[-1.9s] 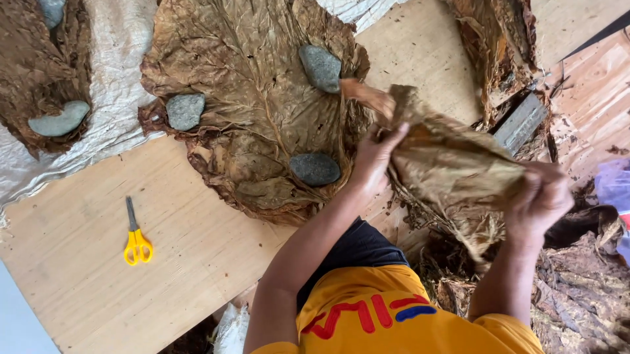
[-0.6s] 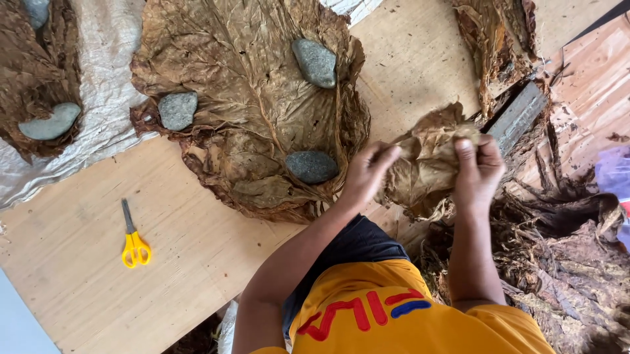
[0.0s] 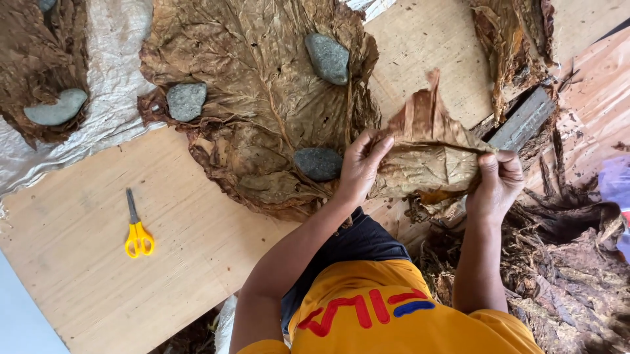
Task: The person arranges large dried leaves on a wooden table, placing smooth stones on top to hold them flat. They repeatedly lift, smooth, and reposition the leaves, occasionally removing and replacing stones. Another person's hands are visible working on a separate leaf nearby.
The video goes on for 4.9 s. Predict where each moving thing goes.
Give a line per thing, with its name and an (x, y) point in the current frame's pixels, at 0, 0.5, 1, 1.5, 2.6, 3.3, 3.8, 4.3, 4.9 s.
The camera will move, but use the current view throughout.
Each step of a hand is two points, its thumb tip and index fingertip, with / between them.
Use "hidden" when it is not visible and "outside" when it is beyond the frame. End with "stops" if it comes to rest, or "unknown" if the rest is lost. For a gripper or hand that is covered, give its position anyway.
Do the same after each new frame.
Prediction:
large dried brown leaf: (429, 155) (420, 179) (428, 161) (422, 166) (449, 158) (473, 151) (377, 71) (278, 37) (304, 51)
left hand: (388, 145)/(394, 136) (408, 161)/(419, 158) (391, 161)/(399, 151) (395, 158)/(406, 148) (396, 159)/(386, 119) (386, 166)/(389, 114) (299, 109)/(224, 13) (169, 26)/(120, 1) (298, 93)/(297, 115)
right hand: (487, 157)/(492, 160) (468, 168)/(433, 135) (471, 139)/(467, 139) (536, 142)/(494, 141) (517, 144)/(536, 140) (578, 132)/(596, 135) unknown

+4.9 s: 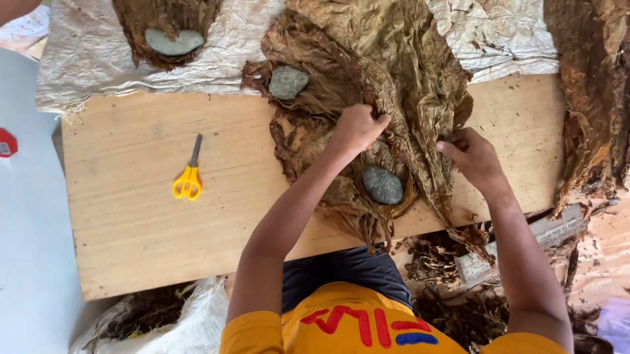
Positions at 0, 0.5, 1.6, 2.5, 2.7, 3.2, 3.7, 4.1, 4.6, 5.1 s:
large dried brown leaf: (406, 84) (382, 96) (436, 64) (377, 81) (374, 76) (381, 76) (373, 76) (376, 64) (371, 85) (367, 98)
left hand: (387, 116)/(376, 134) (343, 112)/(340, 109) (349, 24)/outside (354, 99)/(330, 58) (349, 98)/(332, 59) (308, 98)/(304, 85) (298, 124)/(292, 101) (321, 65)/(299, 70) (272, 76)/(288, 64) (257, 102)/(267, 78)
right hand: (438, 144)/(453, 141) (453, 135)/(469, 127) (477, 112)/outside (384, 152)/(386, 128) (367, 151)/(378, 131) (415, 150)/(439, 106) (420, 151)/(438, 106) (418, 79)/(440, 80) (456, 74)/(449, 60) (460, 89)/(463, 78)

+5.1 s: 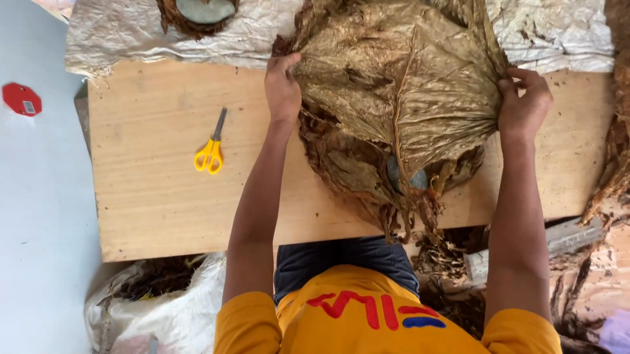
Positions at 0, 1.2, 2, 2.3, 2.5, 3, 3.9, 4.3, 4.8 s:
large dried brown leaf: (402, 84) (392, 106) (389, 111) (393, 118) (394, 121) (399, 105) (409, 82) (405, 83) (401, 98)
dark oval stone: (406, 176) (406, 176) (406, 176) (406, 176) (406, 176) (406, 176) (417, 184) (484, 193) (478, 185)
left hand: (286, 78)/(299, 54) (326, 125)/(319, 96) (316, 138)/(300, 99) (389, 226)/(413, 203) (393, 222)/(402, 209) (397, 173)/(406, 161) (414, 165)/(412, 159) (412, 166)/(404, 160) (400, 227)/(409, 217)
right hand: (502, 81)/(507, 70) (474, 169)/(479, 149) (458, 182)/(464, 156) (457, 183)/(467, 156) (457, 184)/(468, 156) (478, 186)/(491, 156) (403, 202)/(423, 172) (494, 219)/(507, 177) (475, 200)/(505, 174)

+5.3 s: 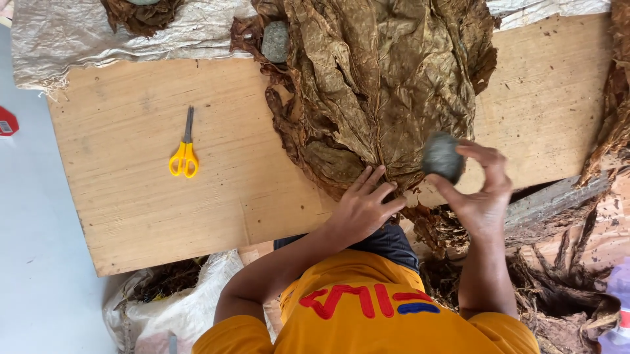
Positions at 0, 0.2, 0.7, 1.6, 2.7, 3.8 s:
large dried brown leaf: (382, 74) (384, 63) (370, 23) (373, 22) (365, 23) (362, 25)
dark oval stone: (443, 159) (405, 151) (410, 145) stops
left hand: (391, 206)/(405, 200) (400, 203)/(406, 197) (343, 141)/(348, 125) (292, 21)/(288, 3) outside (311, 36)/(306, 21)
right hand: (432, 176)/(462, 151) (403, 162)/(417, 133) (386, 106)/(381, 89) outside outside outside

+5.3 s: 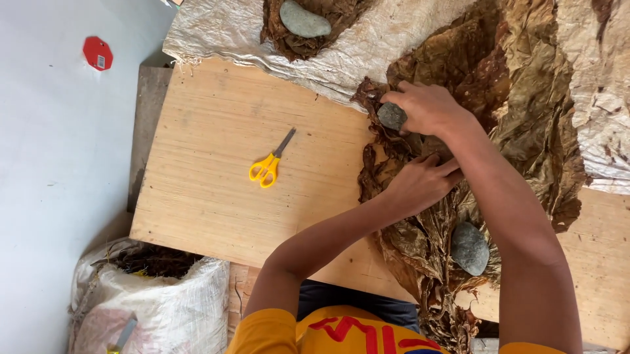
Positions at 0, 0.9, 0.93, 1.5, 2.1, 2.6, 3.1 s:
large dried brown leaf: (507, 138) (474, 140) (473, 140) (468, 146) (472, 155) (476, 149) (470, 152)
angular speckled gray stone: (392, 116) (411, 118) (409, 119) (405, 124) stops
left hand: (452, 173)/(462, 167) (385, 137)/(376, 105) (383, 139)/(374, 108) (357, 157)/(354, 134) (471, 156)/(479, 138) (509, 159)/(491, 122) (536, 130)/(532, 97)
right hand: (400, 133)/(387, 96) (409, 143)/(412, 102) (406, 143)/(409, 102) (424, 142)/(433, 105) (576, 183)/(580, 182) (570, 171)/(577, 171) (580, 114)/(575, 131)

